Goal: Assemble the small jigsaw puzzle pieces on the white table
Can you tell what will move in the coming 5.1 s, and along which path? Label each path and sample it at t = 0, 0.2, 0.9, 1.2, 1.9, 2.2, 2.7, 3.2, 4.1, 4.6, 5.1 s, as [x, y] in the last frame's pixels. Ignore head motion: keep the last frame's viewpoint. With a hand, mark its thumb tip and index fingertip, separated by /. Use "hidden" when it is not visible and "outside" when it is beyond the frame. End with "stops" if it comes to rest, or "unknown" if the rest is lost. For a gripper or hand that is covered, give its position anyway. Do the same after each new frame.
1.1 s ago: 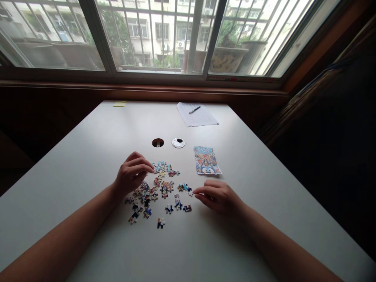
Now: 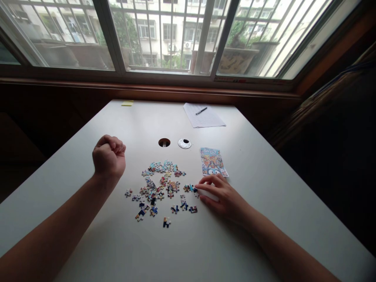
navy and orange puzzle section: [140, 215] [140, 215] [140, 215] [140, 215] [140, 215] [140, 215] [142, 214] [143, 215] [146, 220] [146, 220] [153, 220]
left hand: [120, 148]/[112, 148] [120, 147]/[111, 147] [116, 165]/[119, 165] [123, 171]/[127, 171] [125, 174]/[129, 172] [132, 190]/[136, 187] [139, 219]/[147, 206] [141, 222]/[147, 208] [144, 213]/[145, 208] [139, 216]/[146, 220] [141, 219]/[152, 220]
right hand: [203, 196]/[195, 188] [202, 196]/[195, 190] [202, 197]/[198, 191] [203, 196]/[199, 191] [203, 196]/[198, 189] [203, 196]/[198, 189] [204, 195]/[197, 189] [204, 195]/[197, 189] [178, 210]/[175, 210] [157, 213]/[154, 211] [162, 210]/[162, 206]

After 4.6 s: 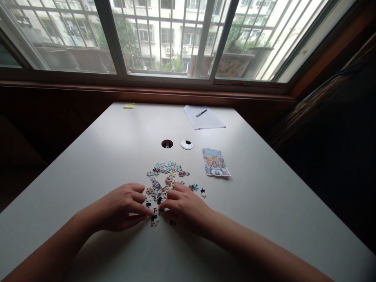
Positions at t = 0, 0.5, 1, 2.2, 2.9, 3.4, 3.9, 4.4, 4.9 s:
navy and orange puzzle section: [154, 219] [161, 219] [162, 218] [161, 217] [161, 217] [160, 218] [161, 218] [161, 216] [160, 211]
bright blue puzzle piece: [162, 211] [166, 211] [166, 210] [165, 210] [166, 210] [166, 210] [166, 210] [166, 208] [166, 204]
left hand: [147, 216]/[154, 220] [150, 219]/[161, 219] [150, 220]/[160, 219] [151, 215]/[163, 214] [151, 216]/[162, 214] [150, 216]/[164, 213] [151, 216]/[164, 213] [152, 214]/[164, 211] [150, 210]/[163, 206]
right hand: [164, 213]/[161, 210] [168, 210]/[168, 206] [167, 212]/[168, 207] [166, 213]/[167, 208] [169, 204]/[173, 209] [177, 193]/[180, 207] [207, 180]/[194, 198] [215, 178]/[198, 195] [211, 180]/[196, 197]

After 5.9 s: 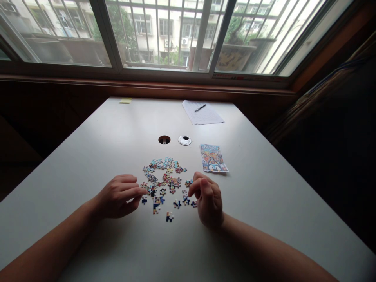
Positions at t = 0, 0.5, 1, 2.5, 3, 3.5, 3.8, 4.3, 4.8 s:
left hand: [139, 194]/[147, 196] [139, 195]/[146, 197] [140, 195]/[146, 196] [139, 196]/[145, 197] [139, 195]/[145, 197] [139, 195]/[145, 198] [140, 195]/[146, 197] [140, 195]/[145, 198] [143, 201]/[151, 201]

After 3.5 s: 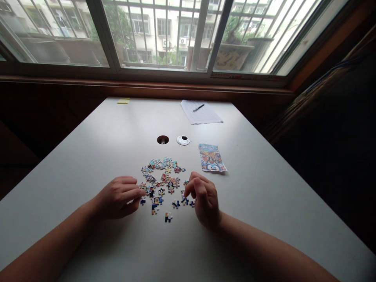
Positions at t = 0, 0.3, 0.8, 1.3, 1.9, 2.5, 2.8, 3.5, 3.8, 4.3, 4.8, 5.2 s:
left hand: [138, 196]/[144, 198] [138, 195]/[144, 198] [138, 196]/[144, 198] [141, 201]/[149, 201] [150, 214]/[157, 200] [146, 204]/[152, 199] [145, 202]/[151, 202] [144, 204]/[153, 203] [145, 205]/[153, 205] [148, 204]/[158, 202] [151, 211]/[152, 206] [148, 207]/[158, 200]
right hand: [197, 179]/[186, 199] [197, 179]/[186, 199] [197, 180]/[186, 199] [197, 179]/[186, 199] [196, 180]/[186, 200] [195, 180]/[185, 200] [193, 180]/[184, 200] [183, 190]/[178, 208] stops

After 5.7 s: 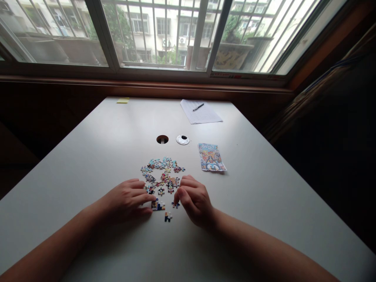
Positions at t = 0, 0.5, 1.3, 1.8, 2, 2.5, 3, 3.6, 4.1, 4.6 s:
left hand: [151, 209]/[156, 200] [145, 197]/[151, 195] [140, 193]/[137, 199] [140, 194]/[135, 201] [140, 194]/[135, 201] [140, 194]/[135, 201] [140, 194]/[135, 202] [140, 194]/[135, 201] [140, 194]/[135, 200] [145, 192]/[148, 186]
right hand: [181, 189]/[178, 207] [188, 184]/[182, 203] [198, 177]/[187, 196] stops

